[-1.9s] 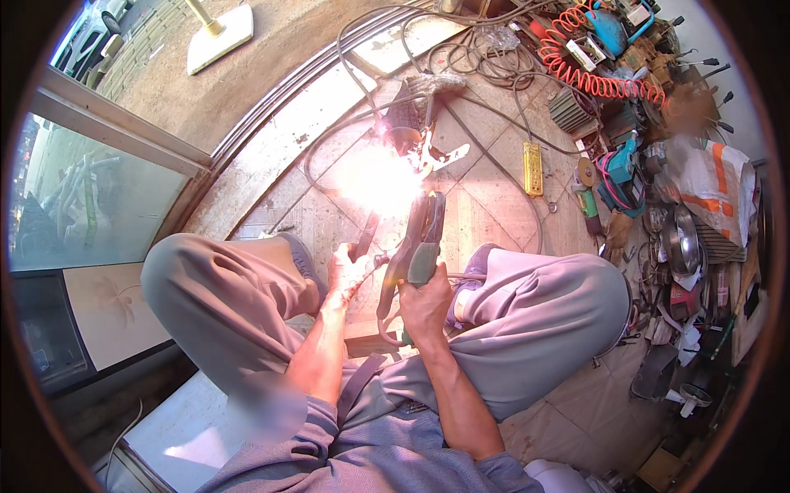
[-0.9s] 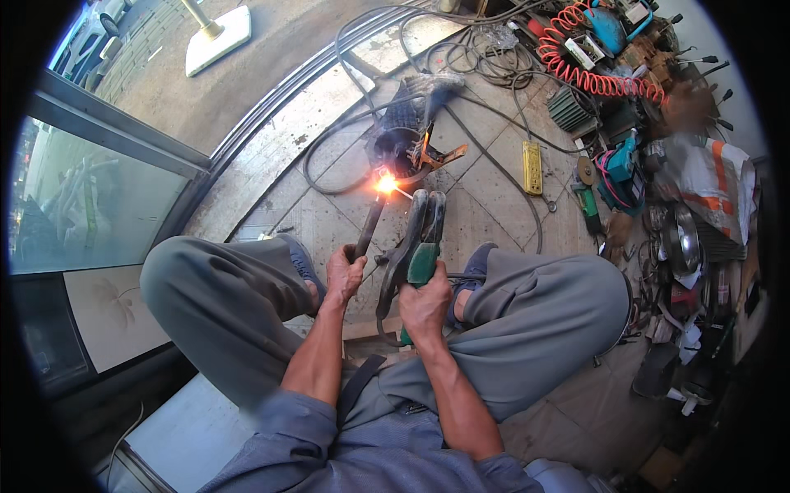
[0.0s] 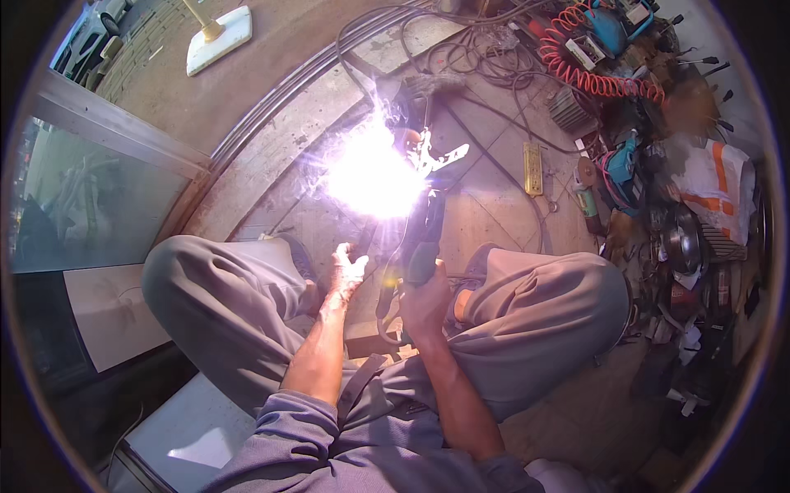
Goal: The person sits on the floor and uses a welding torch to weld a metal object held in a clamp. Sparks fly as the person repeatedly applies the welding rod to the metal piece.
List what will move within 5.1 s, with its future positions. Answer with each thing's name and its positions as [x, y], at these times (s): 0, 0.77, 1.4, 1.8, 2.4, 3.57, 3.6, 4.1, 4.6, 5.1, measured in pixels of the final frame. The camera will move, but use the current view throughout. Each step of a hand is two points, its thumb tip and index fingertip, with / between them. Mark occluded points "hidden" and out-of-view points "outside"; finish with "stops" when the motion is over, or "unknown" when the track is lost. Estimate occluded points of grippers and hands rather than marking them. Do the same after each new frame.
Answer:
left hand: [363, 258]/[351, 247] [359, 258]/[351, 250] [359, 258]/[350, 250] [359, 259]/[351, 251] [358, 258]/[349, 251] [359, 257]/[350, 249] [358, 257]/[350, 250] [357, 258]/[350, 251] [360, 258]/[356, 252] [375, 258]/[375, 258]

